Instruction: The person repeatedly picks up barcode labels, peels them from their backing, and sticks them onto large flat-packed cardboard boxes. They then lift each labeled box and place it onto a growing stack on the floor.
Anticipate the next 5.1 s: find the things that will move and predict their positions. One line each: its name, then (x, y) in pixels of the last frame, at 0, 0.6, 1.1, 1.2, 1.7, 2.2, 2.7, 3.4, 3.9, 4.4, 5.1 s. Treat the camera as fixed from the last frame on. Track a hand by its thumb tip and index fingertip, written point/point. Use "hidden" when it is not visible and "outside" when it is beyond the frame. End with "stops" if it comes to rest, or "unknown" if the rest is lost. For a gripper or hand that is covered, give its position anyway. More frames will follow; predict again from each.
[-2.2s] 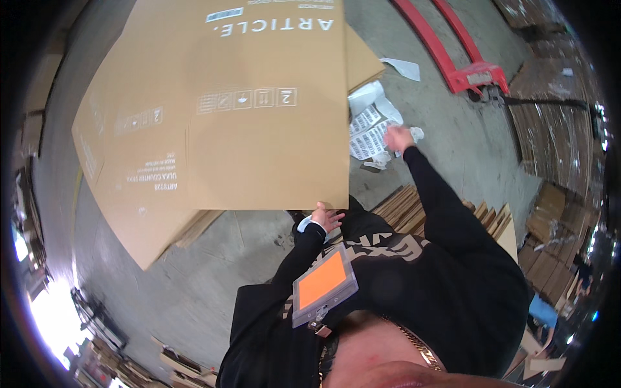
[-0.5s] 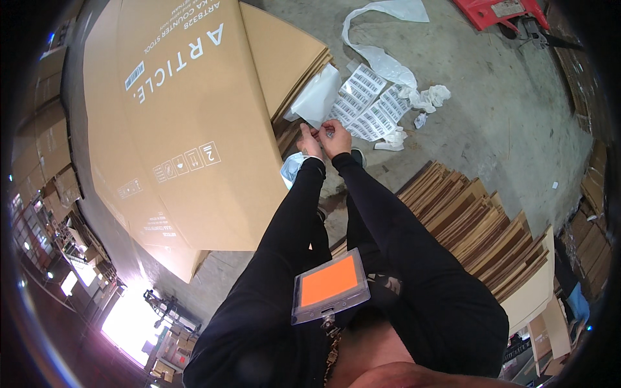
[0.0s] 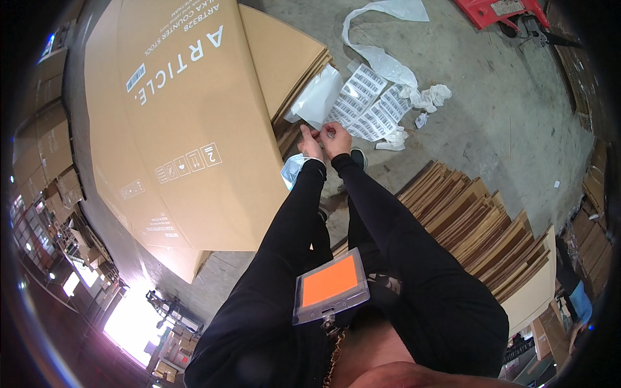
large flattened cardboard box: (167, 121) (167, 121) (167, 121) (167, 121) (158, 111) (176, 110) (153, 130) stops
white barcode label: hidden (410, 140) (306, 255) (274, 273) (194, 321) (183, 307) (181, 301) (174, 285) (175, 265) (170, 252) (170, 250)
left hand: (299, 123)/(317, 130) (318, 136)/(317, 137) (290, 278)/(284, 271) (257, 287)/(253, 283) (202, 332)/(201, 332) (187, 319)/(187, 315) (190, 314)/(190, 311) (177, 292)/(179, 290) (182, 285)/(183, 279) (169, 264)/(176, 254) (166, 262)/(173, 251)
right hand: (322, 128)/(325, 126) (408, 157)/(410, 159) (313, 251)/(313, 253) (277, 273)/(280, 274) (271, 214)/(271, 218) (318, 213)/(316, 217) (177, 280)/(184, 272) (166, 261)/(177, 258) (163, 252)/(166, 250) (164, 250)/(164, 246) (164, 249)/(163, 245)

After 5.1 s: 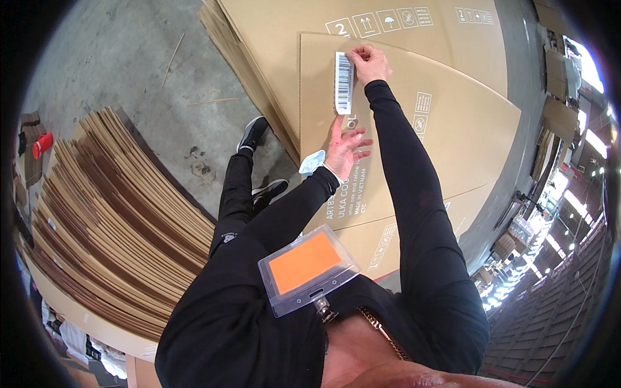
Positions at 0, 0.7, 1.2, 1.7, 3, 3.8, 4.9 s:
large flattened cardboard box: (427, 170) (427, 170) (427, 170) (427, 170) (410, 174) (424, 222) (572, 84)
white barcode label: (343, 83) (342, 83) (340, 83) (336, 93) (328, 63) (390, 283) hidden
left hand: (360, 136)/(343, 112) (359, 136)/(343, 113) (355, 135)/(341, 113) (346, 137)/(345, 117) (282, 267)/(289, 256) (321, 293)/(351, 297) unknown
right hand: (348, 53)/(354, 52) (343, 56)/(357, 50) (344, 60)/(357, 36) (318, 89)/(335, 51) (305, 285)/(307, 289) (337, 334)/(338, 329) (420, 311)/(419, 306)

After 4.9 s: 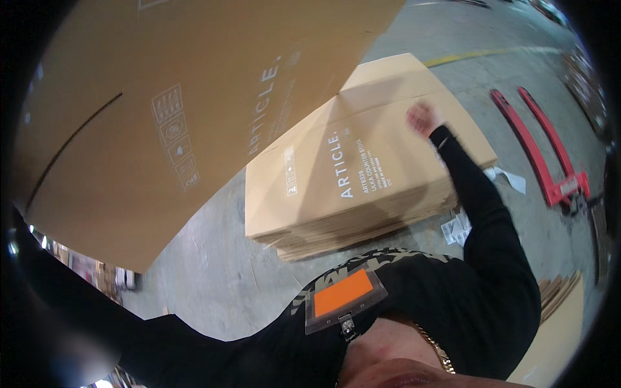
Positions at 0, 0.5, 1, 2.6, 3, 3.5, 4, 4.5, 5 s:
large flattened cardboard box: (219, 127) (154, 151) (196, 112) (301, 103) stops
white barcode label: hidden hidden hidden hidden hidden hidden (517, 207) (550, 123) outside
white label backing sheet: hidden hidden hidden (491, 132) (503, 130) (502, 126) (503, 131) (497, 121) (497, 121)
right hand: (420, 97)/(412, 102) (287, 147)/(281, 175) (344, 152)/(327, 154) (494, 185)/(490, 189) (486, 170)/(487, 173) (485, 167)/(485, 170) (506, 228)/(505, 234) (515, 181)/(518, 182) (372, 19)/(379, 30)

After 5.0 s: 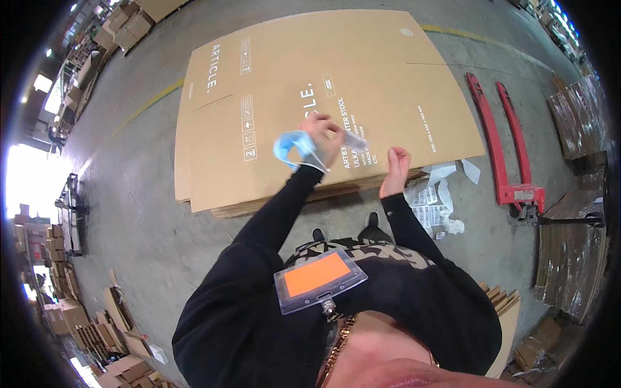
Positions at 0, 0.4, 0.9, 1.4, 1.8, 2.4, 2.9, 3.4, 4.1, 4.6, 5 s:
large flattened cardboard box: (320, 92) (320, 92) (320, 92) (320, 92) (320, 92) (320, 92) (320, 92) (320, 92) (305, 116) (301, 121) (229, 213)
white barcode label: (349, 139) (314, 97) (321, 86) (317, 84) (315, 84) (316, 84) (315, 84) (315, 84) (317, 98) (325, 116) (218, 196)
left hand: (336, 137)/(332, 133) (302, 108)/(298, 112) (309, 109)/(310, 111) (320, 103)/(322, 102) (320, 103)/(321, 103) (320, 104)/(321, 104) (317, 106)/(323, 104) (325, 186)/(336, 184) (279, 179)/(283, 177) (267, 187)/(260, 181) (269, 363)/(255, 361)
right hand: (389, 152)/(389, 151) (340, 116)/(332, 126) (328, 94)/(327, 99) (318, 83)/(323, 82) (318, 84)/(323, 82) (320, 81)/(328, 72) (312, 97)/(309, 80) (346, 175)/(342, 161) (436, 168)/(418, 175) (447, 160)/(438, 147) (404, 139)/(386, 134)

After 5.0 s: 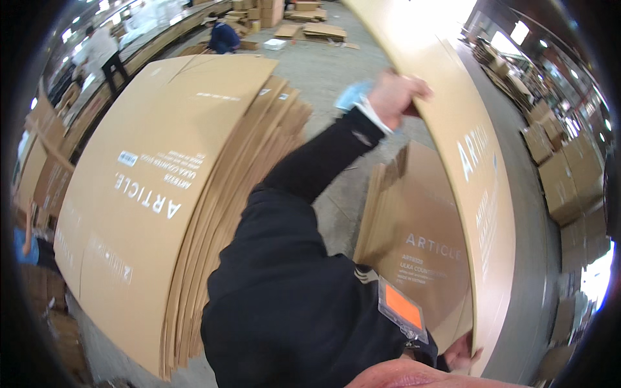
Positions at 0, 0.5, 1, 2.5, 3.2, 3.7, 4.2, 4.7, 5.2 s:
large flattened cardboard box: (471, 165) (201, 121) (153, 189) (137, 352) stops
white barcode label: (495, 160) (172, 77) (121, 175) hidden hidden hidden hidden hidden hidden
left hand: (437, 84)/(438, 77) (124, 261)/(124, 252) (174, 308)/(176, 300) (432, 316)/(429, 313) (341, 370)/(345, 366) (342, 372)/(340, 369) (358, 378)/(355, 377) (355, 383)/(350, 381) (351, 382)/(347, 381)
right hand: (488, 350)/(489, 335) (380, 117)/(369, 106) (228, 137)/(228, 134) (279, 350)/(275, 346) (329, 366)/(329, 365) outside outside outside (342, 381)/(338, 384)

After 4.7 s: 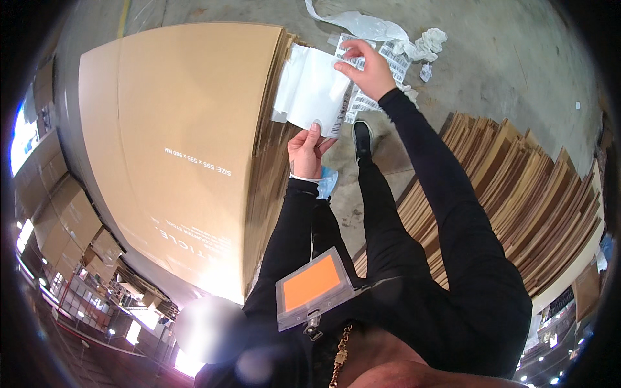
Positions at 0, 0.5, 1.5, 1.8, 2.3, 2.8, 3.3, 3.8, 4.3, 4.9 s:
white barcode label: hidden hidden (360, 129) (466, 152) (245, 286) (169, 323) (143, 302) (161, 249) (157, 213) (159, 212)
white label backing sheet: (315, 89) (318, 94) (322, 98) (302, 95) (302, 95) (302, 95) hidden hidden hidden hidden
left hand: (313, 124)/(323, 125) (322, 132)/(329, 130) (327, 131)/(333, 133) (328, 146)/(325, 147) (253, 311)/(240, 311) (171, 328)/(171, 326) (152, 313)/(154, 313) (176, 275)/(177, 264) (167, 235)/(166, 224) (170, 228)/(169, 218)
right hand: (339, 63)/(346, 55) (342, 140)/(350, 135) (369, 130)/(369, 129) (468, 146)/(466, 154) (253, 269)/(252, 262) (159, 285)/(163, 272) (136, 272)/(146, 262) (147, 230)/(151, 226) (147, 200)/(147, 191) (149, 201)/(148, 195)

